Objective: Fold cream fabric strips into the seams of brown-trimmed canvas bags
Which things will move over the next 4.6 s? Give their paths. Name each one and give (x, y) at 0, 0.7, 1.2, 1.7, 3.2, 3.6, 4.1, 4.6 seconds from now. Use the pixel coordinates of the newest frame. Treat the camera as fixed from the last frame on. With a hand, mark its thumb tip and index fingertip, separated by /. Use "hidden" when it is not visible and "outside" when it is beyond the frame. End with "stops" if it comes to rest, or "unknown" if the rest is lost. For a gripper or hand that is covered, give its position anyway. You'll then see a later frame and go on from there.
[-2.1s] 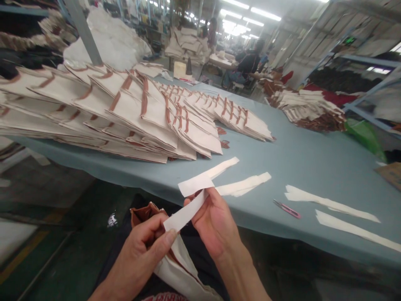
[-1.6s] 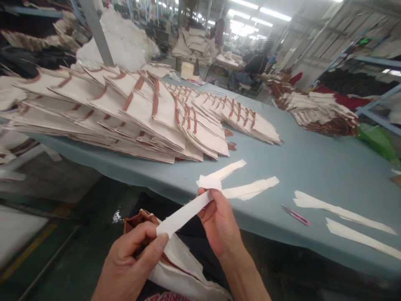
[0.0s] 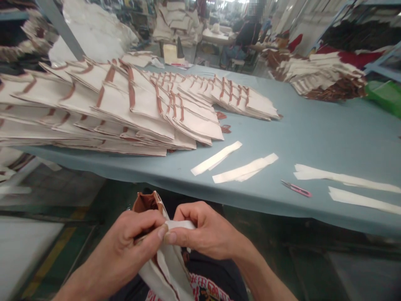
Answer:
cream fabric strip: (180, 226) (181, 224) (176, 223) (163, 248) (182, 237) (189, 234) (180, 232) (180, 230)
brown-trimmed canvas bag: (166, 266) (166, 259) (163, 255) (144, 238) (160, 242) (168, 238) (167, 244) (168, 238)
left hand: (164, 227)/(155, 255) (163, 225)/(161, 248) (154, 220)/(172, 222) (140, 219)/(132, 245) (154, 215)/(157, 244) (168, 213)/(155, 249) (162, 214)/(155, 248) (164, 212)/(155, 245)
right hand: (152, 251)/(178, 237) (156, 224)/(175, 237) (163, 216)/(176, 225) (158, 244)/(166, 252) (166, 235)/(171, 249) (170, 229)/(175, 239) (166, 225)/(173, 237) (165, 224)/(171, 231)

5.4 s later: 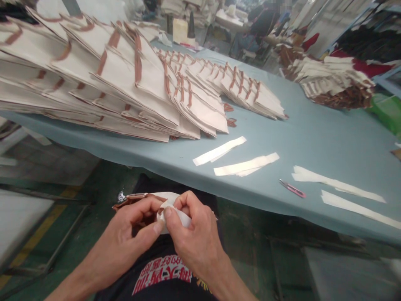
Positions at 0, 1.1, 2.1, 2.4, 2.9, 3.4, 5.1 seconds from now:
cream fabric strip: (179, 217) (176, 237) (166, 274) (162, 269) (157, 270) (165, 274) (161, 273)
brown-trimmed canvas bag: (157, 209) (156, 221) (150, 252) (152, 251) (178, 237) (154, 244) (160, 239)
left hand: (167, 217)/(166, 225) (159, 212)/(167, 226) (150, 224)/(159, 239) (146, 220)/(157, 234) (156, 222)/(166, 226) (150, 216)/(139, 246) (152, 233)/(151, 249)
right hand: (167, 210)/(175, 218) (166, 215)/(171, 222) (160, 237)/(190, 230) (168, 229)/(185, 229) (168, 227)/(176, 224) (182, 238)/(175, 252) (175, 243)/(186, 245)

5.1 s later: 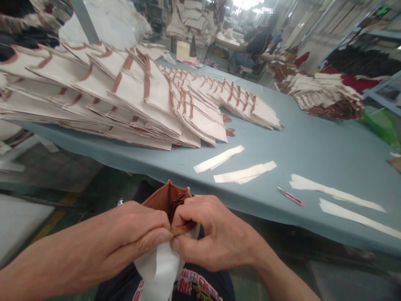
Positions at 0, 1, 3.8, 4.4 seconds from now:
cream fabric strip: (165, 269) (159, 275) hidden hidden
brown-trimmed canvas bag: (164, 238) (167, 244) (158, 255) (172, 254)
left hand: (158, 232)/(155, 249) (156, 263)/(136, 262) (143, 249)/(149, 225) (167, 212)/(174, 228)
right hand: (178, 242)/(188, 244) (166, 236)/(178, 258) (162, 269)/(179, 247) (181, 228)/(199, 233)

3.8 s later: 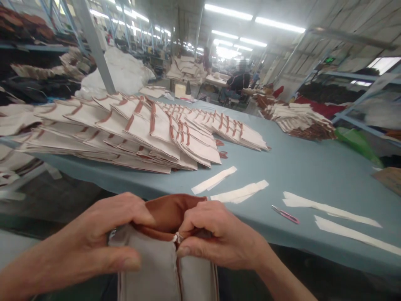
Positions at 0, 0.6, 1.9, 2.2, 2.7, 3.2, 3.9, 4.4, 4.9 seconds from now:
brown-trimmed canvas bag: (166, 259) (176, 267) (171, 269) (171, 270) (166, 279) (165, 280) (172, 266) (179, 264) (182, 256)
left hand: (155, 255)/(158, 238) (171, 228)/(177, 244) (173, 244)/(161, 254) (173, 239)/(166, 253) (168, 249)/(161, 260) (155, 242)/(149, 254) (166, 230)/(174, 233) (162, 234)/(178, 231) (155, 228)/(182, 231)
right hand: (172, 259)/(182, 255) (183, 243)/(198, 247) (179, 243)/(187, 249) (177, 240)/(188, 245) (172, 253)/(183, 253) (175, 247)/(183, 248) (179, 233)/(191, 235) (185, 238)/(192, 240) (184, 232)/(189, 235)

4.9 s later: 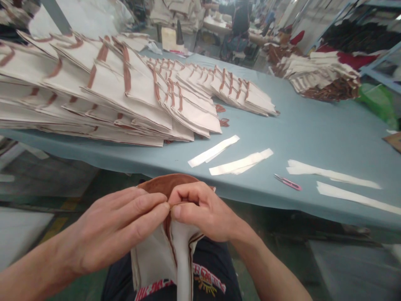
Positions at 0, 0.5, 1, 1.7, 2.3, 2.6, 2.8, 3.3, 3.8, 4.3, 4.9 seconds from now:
brown-trimmed canvas bag: (168, 244) (161, 251) (144, 258) (164, 230) (168, 251) (162, 246) (158, 246) (174, 252) (162, 248) (159, 246) (170, 215)
left hand: (134, 213)/(170, 213) (155, 215)/(165, 217) unknown
right hand: (169, 218)/(176, 220) (177, 223)/(178, 232) (154, 253)/(173, 247) (172, 218)/(176, 229) (179, 224)/(197, 216) (183, 242)/(201, 215) (177, 263)/(201, 229) (156, 239)/(179, 243) (167, 215)/(174, 222) (173, 209)/(177, 215) (179, 198)/(178, 204)

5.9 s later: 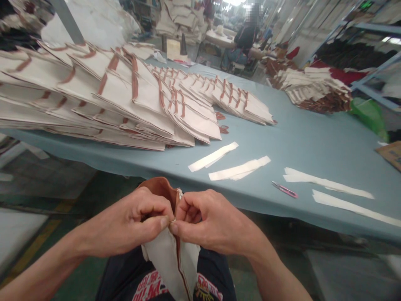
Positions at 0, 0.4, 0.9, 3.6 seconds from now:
brown-trimmed canvas bag: (169, 247) (165, 247) (163, 236) (170, 246)
left hand: (169, 224)/(154, 240) (173, 227)/(170, 238) (163, 215)/(156, 233) (150, 215)/(158, 221)
right hand: (172, 229)/(185, 231) (160, 227)/(183, 228) (166, 217)/(170, 225) (177, 221)/(169, 232)

